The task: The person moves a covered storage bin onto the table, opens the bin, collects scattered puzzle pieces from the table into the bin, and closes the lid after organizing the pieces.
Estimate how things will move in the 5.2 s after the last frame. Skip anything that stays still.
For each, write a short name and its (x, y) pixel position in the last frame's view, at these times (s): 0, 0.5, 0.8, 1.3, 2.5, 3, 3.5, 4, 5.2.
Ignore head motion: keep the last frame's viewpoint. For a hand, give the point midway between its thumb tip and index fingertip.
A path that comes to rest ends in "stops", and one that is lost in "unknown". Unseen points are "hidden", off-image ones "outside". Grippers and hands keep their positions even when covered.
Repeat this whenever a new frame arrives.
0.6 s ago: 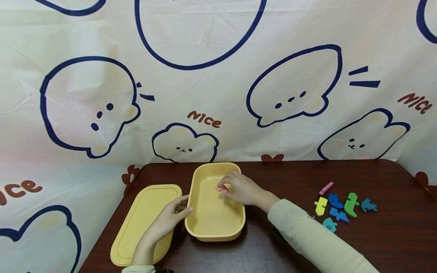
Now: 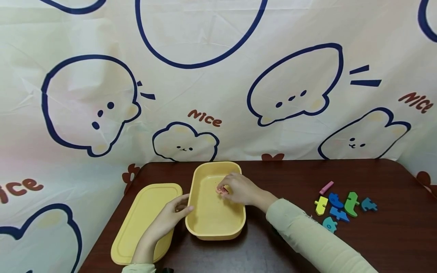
right hand: (215, 194) (215, 192) (216, 190) (216, 184) (225, 183) (233, 183) (241, 186) (258, 189) (296, 199)

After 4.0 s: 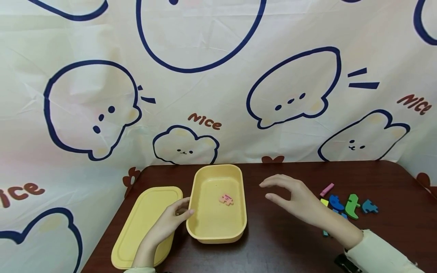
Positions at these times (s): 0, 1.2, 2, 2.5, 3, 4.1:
right hand: (258, 191) (296, 201) (317, 207) (325, 210) (327, 217) (322, 228)

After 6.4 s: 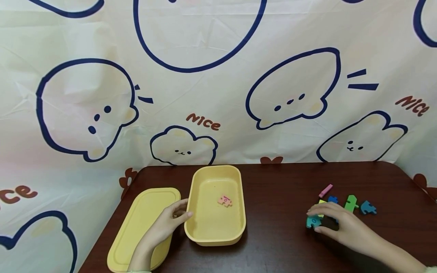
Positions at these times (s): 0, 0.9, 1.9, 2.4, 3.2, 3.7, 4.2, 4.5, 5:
teal puzzle piece: (313, 221) (298, 217) (267, 211) (257, 203) (243, 196) (237, 191) (234, 187) (234, 181) (232, 180)
right hand: (307, 222) (290, 218) (260, 213) (250, 205) (236, 199) (231, 194) (228, 190) (228, 184) (224, 182)

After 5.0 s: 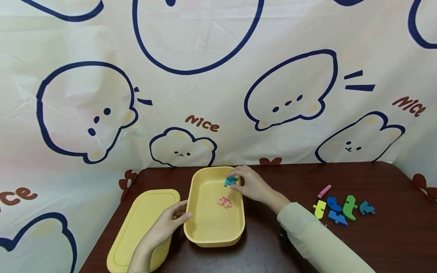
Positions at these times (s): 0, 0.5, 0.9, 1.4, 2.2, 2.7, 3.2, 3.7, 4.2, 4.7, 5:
teal puzzle piece: (231, 180) (228, 181) (229, 183) (229, 193) stops
right hand: (223, 183) (220, 183) (221, 184) (223, 185) (231, 181) (240, 184) (252, 185) (264, 185) (276, 186) (286, 190) (292, 194)

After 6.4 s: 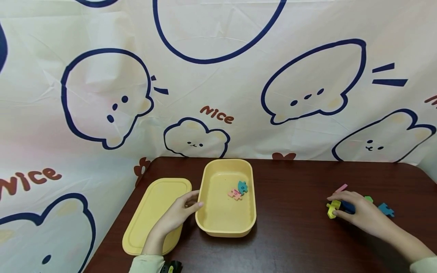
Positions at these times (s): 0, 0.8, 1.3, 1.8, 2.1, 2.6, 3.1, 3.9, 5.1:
yellow puzzle piece: (333, 209) (333, 209) (332, 209) (333, 210) (332, 210) (332, 208) (323, 204) (304, 201) (267, 194)
right hand: (325, 206) (324, 210) (323, 212) (323, 213) (323, 215) (320, 209) (312, 206) (293, 203) (258, 197)

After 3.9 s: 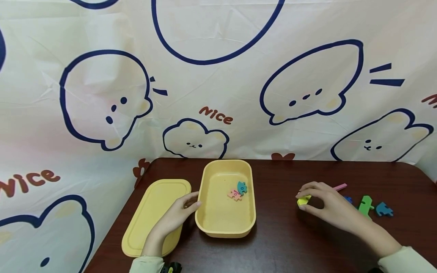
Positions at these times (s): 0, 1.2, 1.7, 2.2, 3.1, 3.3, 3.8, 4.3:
yellow puzzle piece: (303, 201) (267, 194) (257, 194) (246, 195) (234, 202) (234, 205) (235, 207) (235, 211)
right hand: (293, 203) (258, 197) (249, 197) (238, 199) (226, 207) (226, 210) stops

